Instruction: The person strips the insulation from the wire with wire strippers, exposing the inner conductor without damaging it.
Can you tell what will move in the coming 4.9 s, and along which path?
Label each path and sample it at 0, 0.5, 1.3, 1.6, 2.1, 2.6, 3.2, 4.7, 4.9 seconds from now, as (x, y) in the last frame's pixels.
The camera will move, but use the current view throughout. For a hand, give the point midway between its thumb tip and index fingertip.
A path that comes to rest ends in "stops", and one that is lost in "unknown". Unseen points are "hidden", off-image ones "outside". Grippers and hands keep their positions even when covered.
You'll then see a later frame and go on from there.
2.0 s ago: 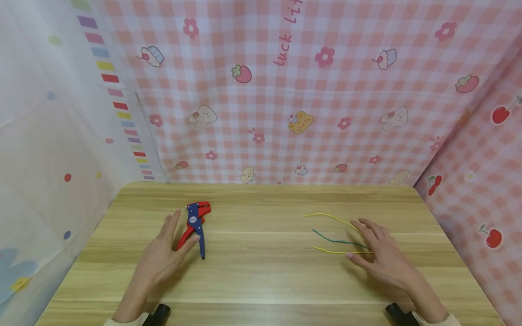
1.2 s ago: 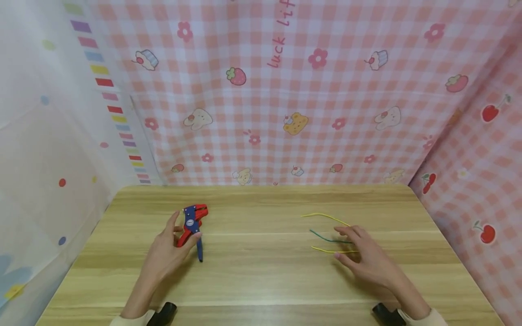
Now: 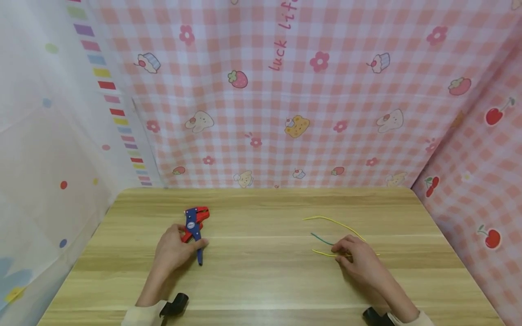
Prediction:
red and blue wire stripper: (193, 228) (193, 228) (193, 229) (195, 229) (197, 231) (198, 233) (203, 231) (215, 231) (219, 232)
yellow wire: (339, 256) (333, 256) (333, 257) (330, 257) (327, 254) (326, 252) (325, 249) (315, 241) (314, 239)
left hand: (198, 230) (198, 237) (196, 237) (199, 235) (203, 241) (205, 241) (212, 240) (230, 240) (233, 242)
right hand: (329, 250) (329, 252) (329, 253) (326, 253) (324, 251) (323, 249) (324, 245) (312, 239) (310, 237)

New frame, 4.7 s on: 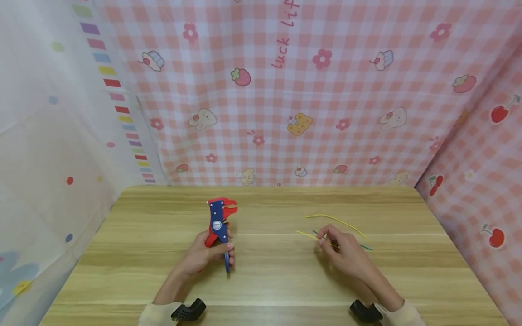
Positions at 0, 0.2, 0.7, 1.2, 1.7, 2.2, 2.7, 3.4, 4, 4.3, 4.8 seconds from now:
red and blue wire stripper: (218, 228) (221, 229) (225, 230) (232, 231) (237, 232) (243, 231) (250, 230) (256, 230) (259, 234) stops
yellow wire: (317, 239) (316, 237) (313, 234) (312, 230) (309, 227) (307, 222) (307, 216) (306, 212) (302, 214) stops
left hand: (232, 237) (235, 239) (239, 240) (246, 241) (252, 241) (258, 240) (264, 240) (270, 241) (273, 244) stops
right hand: (314, 237) (312, 235) (310, 233) (309, 229) (306, 226) (304, 222) (305, 216) (303, 212) (300, 214) stops

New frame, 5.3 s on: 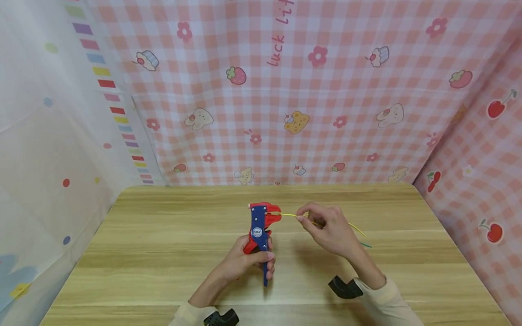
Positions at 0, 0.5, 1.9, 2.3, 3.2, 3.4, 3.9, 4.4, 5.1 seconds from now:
yellow wire: (297, 216) (297, 216) (298, 217) (300, 217) (302, 217) (302, 218) (302, 218) (304, 215) (308, 214)

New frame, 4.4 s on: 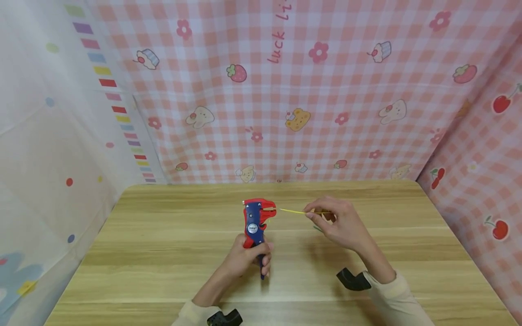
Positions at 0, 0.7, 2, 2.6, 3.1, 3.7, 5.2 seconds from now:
yellow wire: (306, 213) (309, 212) (319, 223) (324, 237) (329, 247) (330, 251) (332, 251)
green wire: (317, 228) (317, 228) (317, 228) (317, 228) (317, 228) (317, 228) (320, 241)
right hand: (303, 213) (304, 211) (313, 222) (320, 234) (326, 243) (327, 245) (326, 234)

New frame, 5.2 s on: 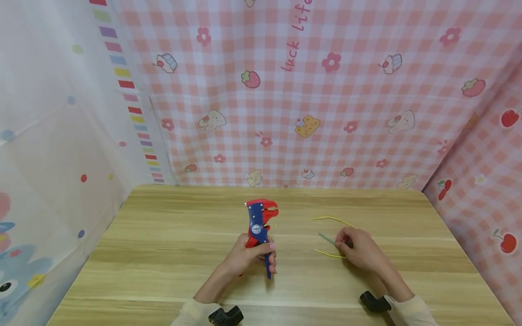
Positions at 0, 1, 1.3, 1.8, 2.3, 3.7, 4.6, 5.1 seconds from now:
red and blue wire stripper: (257, 232) (258, 233) (259, 234) (259, 234) (262, 236) (268, 242) stops
green wire: (334, 244) (326, 228) (322, 226) (314, 223) (312, 219) (314, 221) stops
left hand: (272, 243) (274, 244) (275, 245) (275, 246) (278, 247) (283, 253) stops
right hand: (332, 239) (323, 227) (318, 226) (311, 224) (308, 220) stops

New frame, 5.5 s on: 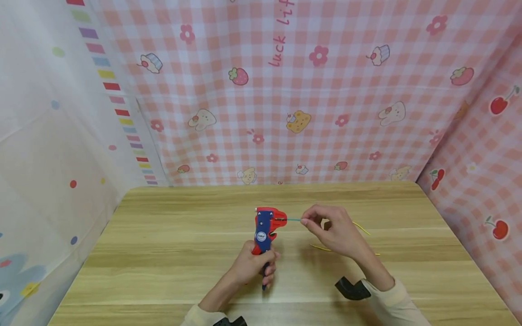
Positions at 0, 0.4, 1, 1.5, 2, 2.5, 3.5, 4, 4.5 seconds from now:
green wire: (301, 219) (303, 221) (305, 221) (303, 222) (307, 217) (309, 214) (319, 220) (323, 225) (328, 230)
right hand: (299, 220) (301, 220) (303, 220) (302, 220) (305, 217) (307, 215) (316, 220) (320, 223) (325, 228)

